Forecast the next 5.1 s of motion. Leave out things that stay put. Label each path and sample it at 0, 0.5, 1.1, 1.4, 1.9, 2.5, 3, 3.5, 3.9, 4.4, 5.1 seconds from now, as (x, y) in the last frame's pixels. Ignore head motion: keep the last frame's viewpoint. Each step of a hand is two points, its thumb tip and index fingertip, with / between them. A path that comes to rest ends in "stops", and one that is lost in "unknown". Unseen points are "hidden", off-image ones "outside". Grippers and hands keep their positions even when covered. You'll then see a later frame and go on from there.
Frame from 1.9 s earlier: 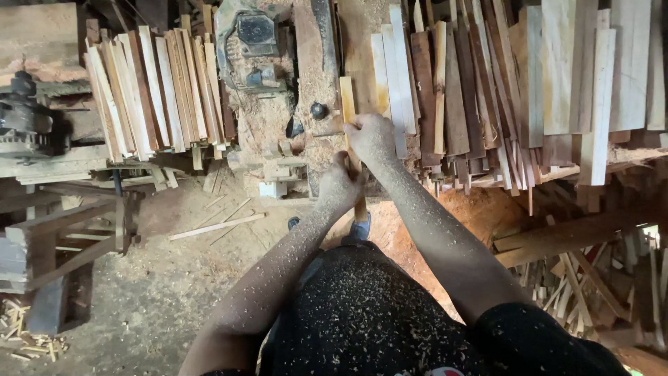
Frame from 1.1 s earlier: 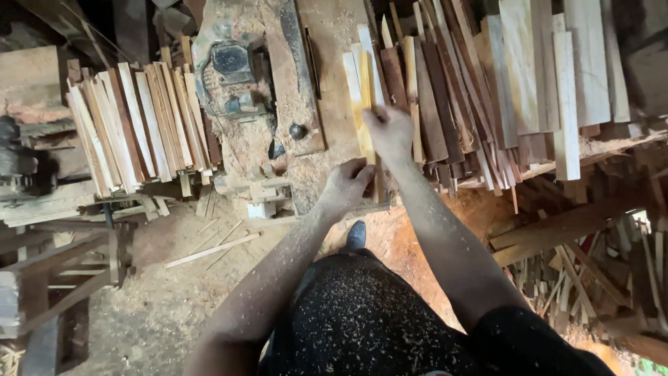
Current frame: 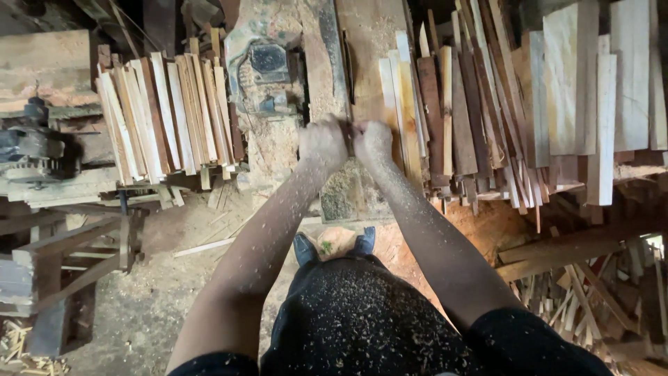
yellow-brown wood strip: (409, 125) (409, 125) (409, 125) (409, 125) (409, 125) (409, 125) (392, 138) (362, 158) (361, 157) (358, 157) (358, 150)
left hand: (336, 140)/(331, 131) (340, 169)/(320, 147) (331, 167)/(319, 148) (335, 167)/(319, 148) (334, 142)/(331, 140) (335, 142)/(334, 138) (408, 187)/(397, 172) (389, 210)/(366, 181) (383, 213)/(357, 174) (378, 238)/(363, 181) (372, 230)/(365, 195)
right hand: (348, 133)/(348, 130) (344, 133)/(347, 130) (348, 131)/(349, 127) (347, 131)/(348, 127) (351, 131)/(349, 131) (353, 130)/(353, 131) (376, 133)/(390, 137) (363, 143)/(373, 149) (365, 128)/(371, 132) (353, 133)/(356, 128) (354, 128)/(357, 123)

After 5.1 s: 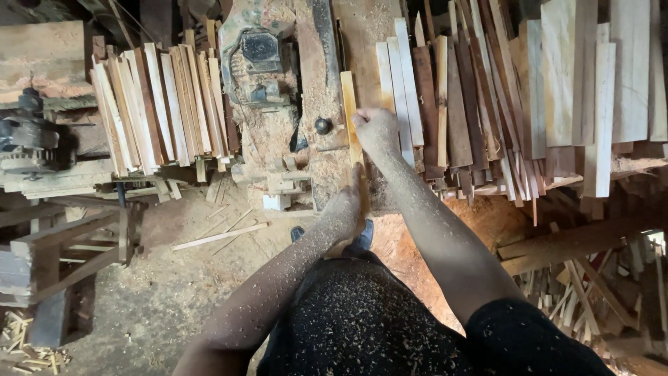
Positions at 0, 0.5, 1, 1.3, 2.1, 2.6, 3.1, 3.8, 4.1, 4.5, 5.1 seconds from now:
yellow-brown wood strip: (354, 141) (354, 128) (350, 104) (347, 97) (347, 87) (369, 152) (355, 149) (352, 144) (353, 140) (351, 133) (348, 109)
left hand: (366, 222)/(361, 186) (372, 191)/(360, 152) (361, 179)/(360, 144) (354, 169)/(351, 133) (350, 153)/(352, 124) (360, 161)/(369, 174) (378, 203)/(357, 194) (372, 225)/(359, 171) (370, 220)/(358, 168) (365, 208)/(358, 167) (358, 180)/(353, 138)
right hand: (350, 118)/(353, 114) (358, 150)/(358, 148) (356, 129)/(355, 128) (352, 125)/(350, 125) (359, 112)/(355, 115) (361, 139)/(365, 116) (353, 137)/(359, 132) (348, 133)/(356, 128) (350, 128)/(357, 124) (357, 150)/(358, 150) (355, 127)/(355, 128)

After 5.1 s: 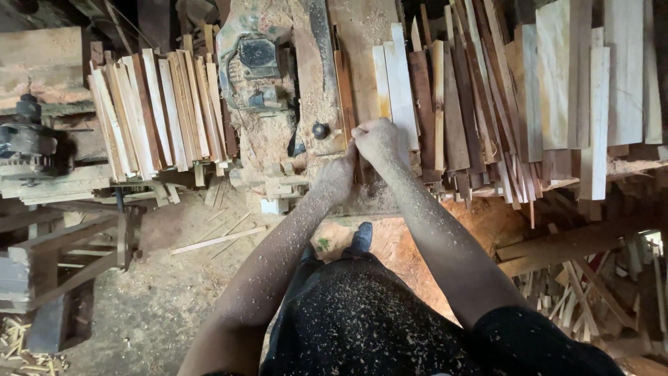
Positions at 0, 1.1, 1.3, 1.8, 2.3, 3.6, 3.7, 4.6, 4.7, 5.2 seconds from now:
yellow-brown wood strip: (347, 113) (351, 132) (356, 147) (372, 115) (377, 113) (332, 111) (287, 105) (103, 110) (103, 111) (109, 129)
bunch of pale wood strips: (396, 97) (396, 97) (396, 97) (397, 104) (401, 108) (358, 102) (311, 94) (126, 106) (128, 108) (130, 122)
left hand: (357, 183)/(351, 142) (382, 206)/(358, 169) (368, 208)/(358, 198) (398, 166)/(370, 158) (390, 166)/(368, 158) (364, 179)/(355, 178) (329, 173)/(318, 170) (143, 160)/(113, 141) (141, 167)/(123, 145) (172, 143)/(182, 135)
right hand: (353, 131)/(353, 131) (362, 161)/(360, 167) (359, 178)/(362, 178) (406, 146)/(414, 147) (407, 165)/(418, 169) (357, 192)/(362, 181) (323, 187)/(326, 173) (141, 167)/(159, 146) (146, 170)/(159, 148) (189, 156)/(196, 128)

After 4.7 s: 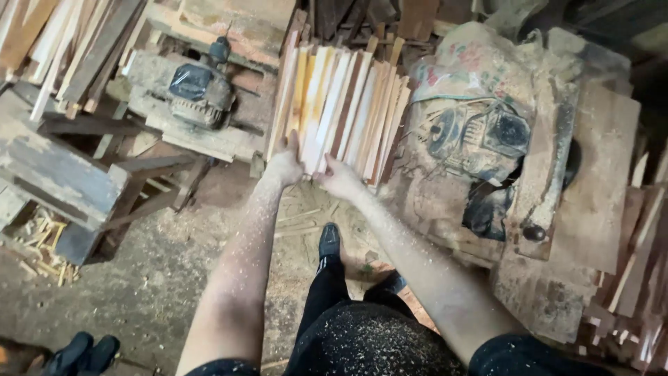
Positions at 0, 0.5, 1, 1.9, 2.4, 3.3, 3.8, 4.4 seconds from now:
yellow-brown wood strip: (299, 98) (294, 118) stops
bunch of pale wood strips: (320, 104) (317, 120) stops
pinkish wood strip: hidden hidden hidden hidden hidden outside (658, 306) (566, 282)
left hand: (303, 165)/(293, 134) (383, 179)/(389, 171) (581, 279)/(587, 265) (627, 314)/(615, 301) (665, 311)/(642, 291) outside outside (576, 342)/(565, 339)
right hand: (313, 174)/(325, 153) (383, 193)/(395, 165) (580, 266)/(591, 247) (640, 290)/(636, 285) (629, 291)/(635, 295) outside (663, 329)/(632, 330) (561, 276)/(571, 270)

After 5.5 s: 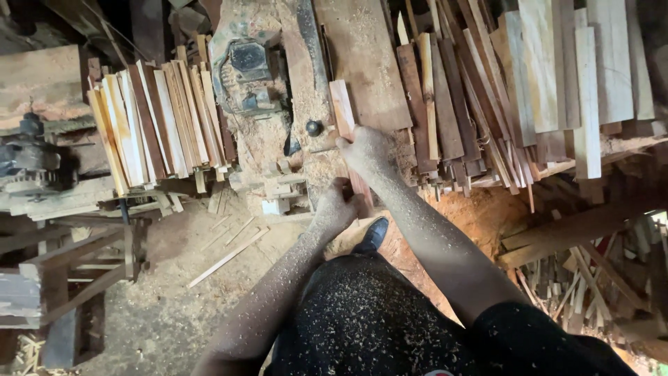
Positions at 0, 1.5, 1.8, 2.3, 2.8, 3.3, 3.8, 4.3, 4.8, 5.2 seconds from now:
pinkish wood strip: (351, 144) (381, 126) (381, 126) (381, 126) (381, 126) (381, 126) (381, 126) (358, 147) (352, 145) (352, 140)
left hand: (363, 197)/(350, 183) (313, 134)/(312, 134) (333, 157)/(310, 141) (324, 157)/(309, 144) (331, 142)/(317, 132) (322, 134)/(323, 131) (323, 134)/(321, 125) (365, 186)/(352, 169) (381, 225)/(349, 183) (367, 210)/(352, 182)
right hand: (335, 140)/(351, 143) (338, 130)/(339, 128) (330, 130)/(337, 127) (333, 131)/(338, 127) (340, 133)/(336, 128) (332, 128)/(332, 126) (346, 130)/(349, 125) (342, 147)/(357, 140) (338, 141)/(355, 143) (334, 140)/(351, 141)

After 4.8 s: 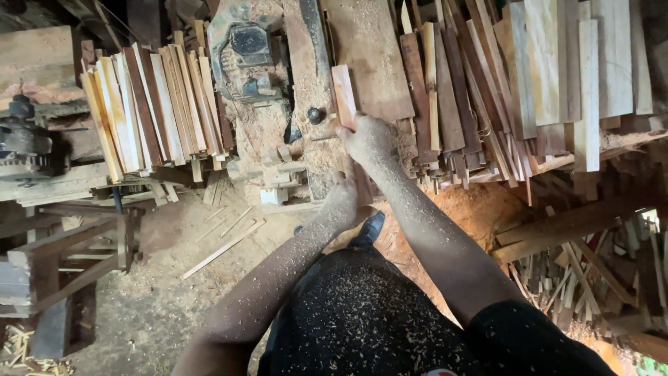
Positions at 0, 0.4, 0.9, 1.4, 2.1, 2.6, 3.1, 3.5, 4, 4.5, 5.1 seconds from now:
pinkish wood strip: (352, 134) (352, 129) (348, 115) (348, 104) (344, 80) (341, 63) (355, 137) (381, 64) (352, 135) (352, 133) (351, 129)
left hand: (379, 214)/(348, 172) (365, 200)/(351, 171) (363, 188)/(348, 145) (353, 178)/(346, 138) (354, 143)/(340, 102) (356, 117)/(344, 100) (359, 173)/(346, 173) (357, 131)/(338, 108) (364, 194)/(349, 162) (361, 207)/(354, 159) (362, 184)/(354, 151)
right hand: (338, 129)/(355, 132) (334, 128)/(351, 130) (333, 110)/(347, 113) (331, 96)/(345, 100) (346, 99)/(350, 96) (343, 79)/(344, 78) (366, 162)/(362, 162) (359, 97)/(369, 90) (347, 125)/(354, 120) (348, 121)/(353, 117) (343, 117)/(350, 114)

